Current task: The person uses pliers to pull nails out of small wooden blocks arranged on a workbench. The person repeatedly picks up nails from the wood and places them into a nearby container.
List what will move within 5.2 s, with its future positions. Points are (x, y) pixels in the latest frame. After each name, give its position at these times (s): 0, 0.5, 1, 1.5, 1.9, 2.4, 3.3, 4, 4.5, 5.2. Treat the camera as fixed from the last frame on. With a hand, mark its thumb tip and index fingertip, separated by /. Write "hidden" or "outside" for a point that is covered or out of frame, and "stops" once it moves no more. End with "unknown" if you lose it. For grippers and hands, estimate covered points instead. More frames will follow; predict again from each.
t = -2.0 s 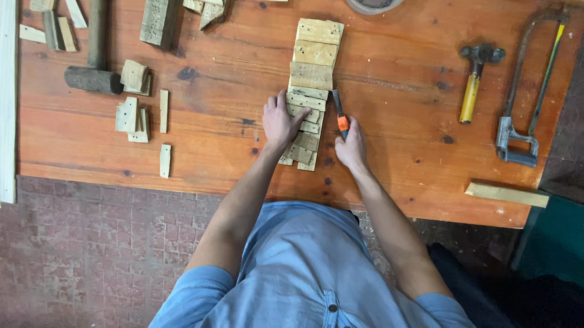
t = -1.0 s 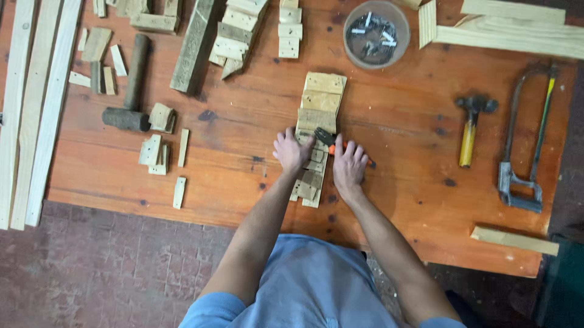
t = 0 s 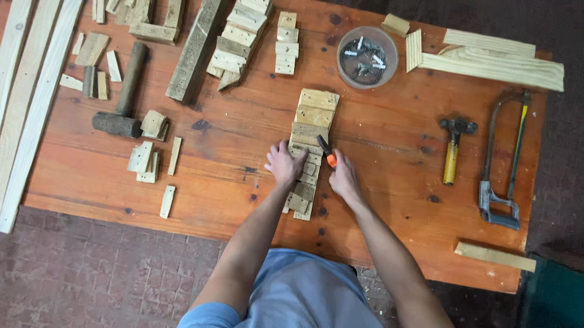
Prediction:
orange-handled pliers: (330, 158) (338, 166) (348, 158) (360, 155) (360, 155) (362, 147) (329, 156) (312, 154) stops
small metal nail: hidden hidden (339, 138) (353, 126) (357, 89) (357, 75) hidden hidden hidden hidden
left hand: (307, 152)/(289, 142) (326, 152)/(323, 143) (341, 143)/(340, 141) (352, 127)/(351, 126) (352, 92)/(354, 90) (355, 80)/(352, 81) (290, 144)/(289, 143) stops
right hand: (335, 173)/(334, 151) (338, 180)/(340, 158) (345, 173)/(347, 153) (356, 168)/(360, 151) (356, 166)/(359, 151) (359, 160)/(360, 143) (329, 171)/(336, 145) (319, 158)/(314, 144) (319, 161)/(312, 144) (320, 168)/(314, 144)

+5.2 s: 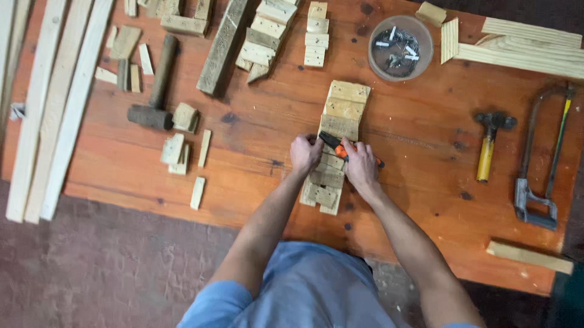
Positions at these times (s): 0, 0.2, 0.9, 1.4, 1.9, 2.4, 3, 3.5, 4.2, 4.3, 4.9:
orange-handled pliers: (341, 149) (342, 147) (342, 149) (342, 148) (342, 147) (341, 147) (347, 150) (345, 153) (390, 150) (388, 151) (376, 148)
left hand: (322, 140)/(319, 139) (322, 136)/(318, 137) (320, 140)/(319, 138) (321, 140)/(319, 139) (320, 141)/(318, 138) (320, 141)/(318, 138) (325, 125)/(331, 127) (333, 121)/(332, 132) (337, 126)/(330, 125) (337, 131)/(331, 127) (336, 136)/(335, 133)
right hand: (349, 164)/(344, 139) (349, 159)/(344, 137) (349, 154)/(342, 138) (351, 160)/(342, 138) (348, 152)/(344, 134) (348, 151)/(342, 134) (349, 165)/(347, 140) (342, 166)/(343, 147) (384, 162)/(384, 150) (382, 163)/(382, 150) (371, 162)/(373, 144)

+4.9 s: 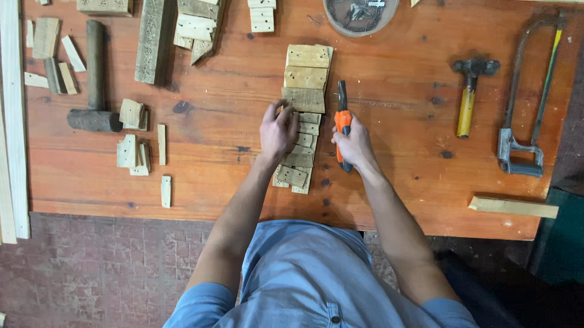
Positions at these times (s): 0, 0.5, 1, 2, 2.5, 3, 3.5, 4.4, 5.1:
orange-handled pliers: (343, 119) (344, 108) (363, 85) (342, 115) (335, 115) (332, 109) stops
left hand: (296, 114)/(294, 111) (338, 82)/(338, 79) (350, 46)/(351, 47) (268, 91)/(270, 93) (302, 106)/(277, 88) stops
right hand: (339, 136)/(340, 115) (341, 125)/(343, 107) (356, 100)/(358, 87) (339, 128)/(336, 117) (338, 129)/(340, 99) (335, 112)/(330, 96) (332, 123)/(329, 100) (334, 126)/(328, 100) (332, 111)/(332, 96)

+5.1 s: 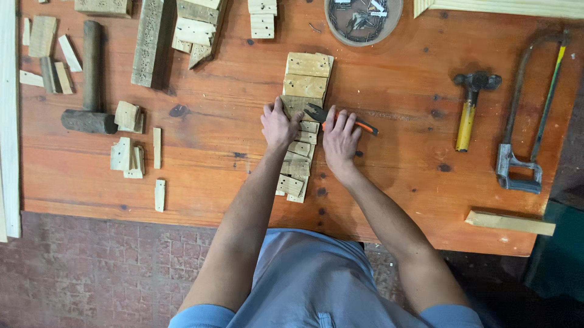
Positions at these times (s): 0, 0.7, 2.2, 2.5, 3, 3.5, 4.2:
orange-handled pliers: (331, 119) (333, 117) (360, 106) (365, 112) (352, 109) (313, 117) (311, 106)
left hand: (302, 114)/(280, 99) (301, 115)/(280, 100) (346, 60)/(342, 63) (350, 28)/(347, 29) (266, 83)/(268, 83) (287, 114)/(283, 111) (289, 115)/(285, 111)
right hand: (335, 122)/(335, 106) (336, 121)/(334, 105) (353, 116)/(354, 107) (359, 123)/(359, 107) (346, 120)/(351, 105) (318, 125)/(318, 105) (311, 114)/(307, 95)

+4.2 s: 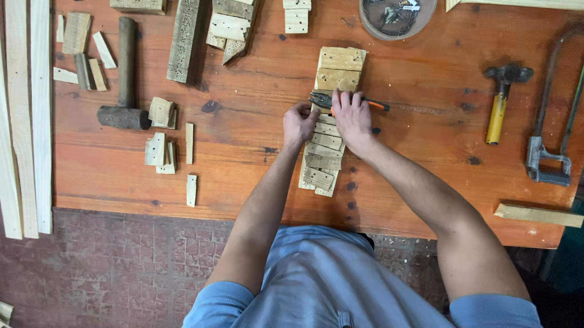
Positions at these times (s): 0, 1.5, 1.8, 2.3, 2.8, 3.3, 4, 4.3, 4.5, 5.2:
orange-handled pliers: (339, 102) (341, 102) (338, 103) (337, 105) (349, 109) (381, 103) (398, 107) (396, 103) (409, 99) (383, 135)
left hand: (318, 111)/(313, 107) (318, 112)/(314, 109) (318, 113)/(311, 110) (319, 109)/(311, 107) (333, 95)/(333, 95) (365, 62)/(365, 62) (375, 28)/(370, 29) (374, 35)/(372, 30) (365, 49)/(363, 48) (326, 106)/(324, 102)
right hand: (339, 110)/(337, 91) (340, 108)/(335, 90) (337, 104)/(336, 89) (343, 117)/(338, 102) (348, 121)/(345, 106) (376, 116)/(371, 104) (395, 121)/(391, 108) (395, 118)/(388, 103) (403, 112)/(402, 98) (379, 146)/(379, 133)

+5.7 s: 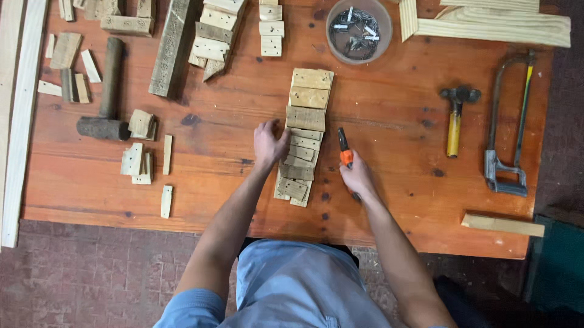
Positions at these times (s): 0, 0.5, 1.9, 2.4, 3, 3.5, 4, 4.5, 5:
orange-handled pliers: (346, 157) (343, 153) (334, 106) (334, 103) (336, 104) (336, 103) (337, 103) (342, 103) (351, 102)
left hand: (289, 132)/(279, 122) (292, 126)/(287, 123) (306, 100)/(288, 86) (306, 100)/(288, 85) (308, 98)/(289, 85) (306, 98)/(289, 84) (308, 98)/(289, 85) (311, 96)/(287, 74) (346, 81)/(345, 80)
right hand: (341, 166)/(345, 153) (339, 163)/(341, 147) (337, 109)/(334, 95) (339, 104)/(335, 92) (340, 107)/(336, 94) (340, 106)/(336, 93) (343, 111)/(336, 95) (344, 115)/(340, 97) (348, 113)/(348, 100)

